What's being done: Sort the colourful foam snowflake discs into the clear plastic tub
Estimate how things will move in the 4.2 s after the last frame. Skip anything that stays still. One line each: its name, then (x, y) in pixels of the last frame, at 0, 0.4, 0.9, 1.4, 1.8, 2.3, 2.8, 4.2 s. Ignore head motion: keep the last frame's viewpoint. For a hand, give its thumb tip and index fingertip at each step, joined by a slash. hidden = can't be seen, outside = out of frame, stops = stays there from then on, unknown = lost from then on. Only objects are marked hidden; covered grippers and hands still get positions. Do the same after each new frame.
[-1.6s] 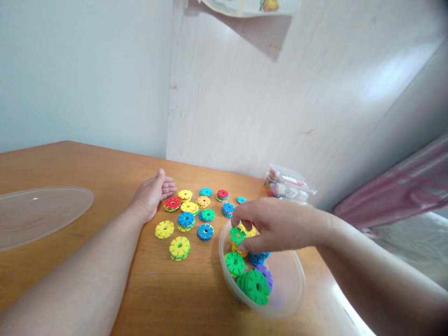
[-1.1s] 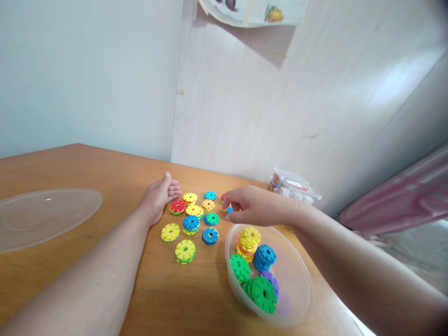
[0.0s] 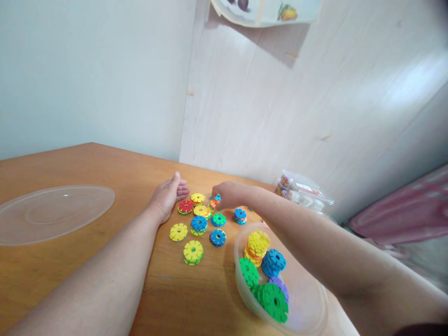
green snowflake disc: (218, 219) (218, 219) (217, 219) (222, 211) (251, 244) (247, 271) stops
right hand: (217, 211)/(215, 198) (218, 224)/(226, 215) (215, 228)/(225, 217) (224, 220)/(230, 214) (260, 257)/(255, 243) (271, 259)/(255, 261) (265, 268)/(260, 269) (290, 285)/(277, 292)

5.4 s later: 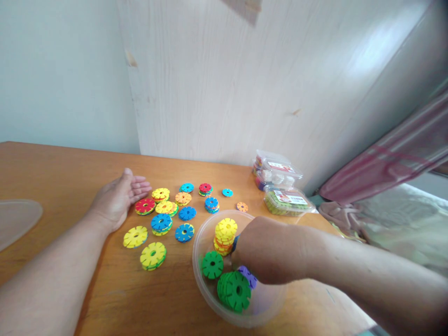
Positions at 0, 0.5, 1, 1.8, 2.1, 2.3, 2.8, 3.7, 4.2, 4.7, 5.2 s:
blue snowflake disc: (161, 221) (161, 221) (161, 221) (161, 221) (161, 221) (161, 221) (161, 221) (204, 214) (247, 236) (241, 247) (241, 247)

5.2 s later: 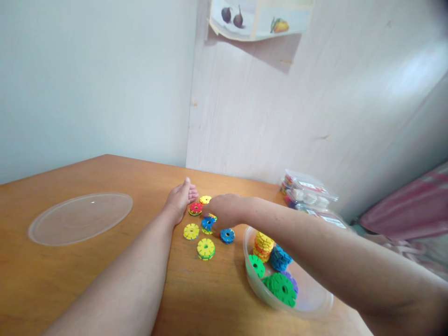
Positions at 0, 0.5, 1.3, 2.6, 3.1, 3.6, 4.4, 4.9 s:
blue snowflake disc: (208, 223) (250, 217) (282, 252) (282, 252) (282, 252) (282, 252) hidden hidden
blue snowflake disc: (227, 235) (227, 235) (227, 235) (226, 234) (224, 233) (266, 217) (281, 247) (283, 252)
right hand: (214, 231)/(205, 218) (259, 226)/(246, 213) (253, 226)/(246, 216) (230, 247)/(228, 230) (228, 240)/(230, 230) (271, 225)/(265, 215) (292, 260)/(277, 239) (291, 245)/(280, 229)

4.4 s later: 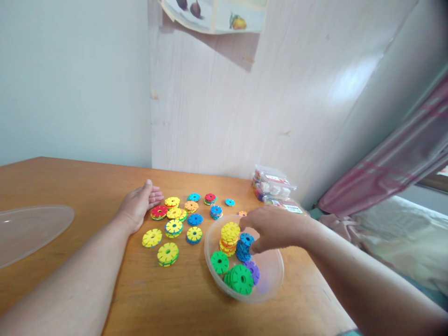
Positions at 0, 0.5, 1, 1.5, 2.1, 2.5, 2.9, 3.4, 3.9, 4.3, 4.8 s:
left hand: (151, 182)/(159, 190) (152, 183)/(159, 191) (153, 183)/(159, 191) (154, 183)/(160, 191) (153, 184)/(160, 191) (156, 184)/(160, 192) (162, 184)/(163, 192) stops
right hand: (254, 251)/(243, 233) (253, 237)/(245, 224) (202, 216)/(204, 215) (235, 192)/(239, 199) (255, 210)/(257, 223) (250, 216)/(253, 230) (248, 219)/(250, 231) (246, 222)/(250, 233) stops

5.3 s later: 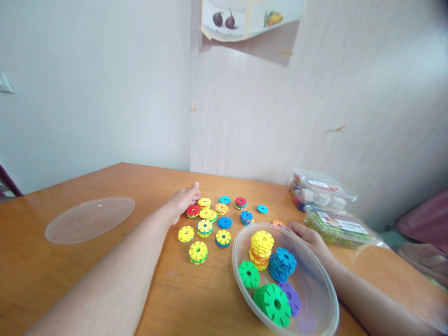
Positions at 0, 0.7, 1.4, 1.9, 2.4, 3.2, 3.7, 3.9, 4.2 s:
left hand: (199, 184)/(202, 195) (198, 184)/(200, 195) (202, 188)/(201, 195) (202, 188)/(201, 195) (202, 188)/(200, 196) (189, 184)/(191, 192) (190, 186)/(191, 193) (187, 185)/(190, 193) (178, 185)/(186, 193)
right hand: (282, 229)/(288, 243) (282, 231)/(291, 242) (280, 233)/(289, 242) (279, 235)/(285, 243) (279, 237)/(284, 244) (277, 227)/(279, 221) stops

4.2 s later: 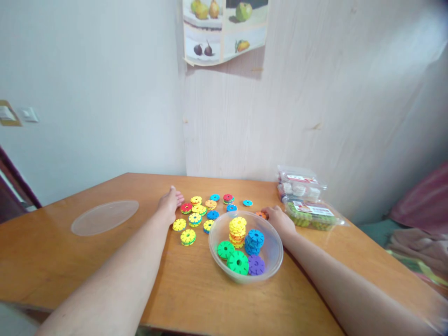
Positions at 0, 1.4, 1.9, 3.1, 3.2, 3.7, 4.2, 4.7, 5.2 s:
orange snowflake disc: (261, 215) (268, 211) (270, 205) (248, 229) (247, 235) (243, 246) (240, 251) stops
right hand: (258, 218)/(262, 216) (269, 213)/(268, 209) (273, 205)/(274, 205) (256, 225)/(247, 223) (256, 230)/(246, 230) (247, 240)/(243, 242) (246, 246)/(243, 246) (244, 249)/(245, 252) (245, 243)/(241, 245)

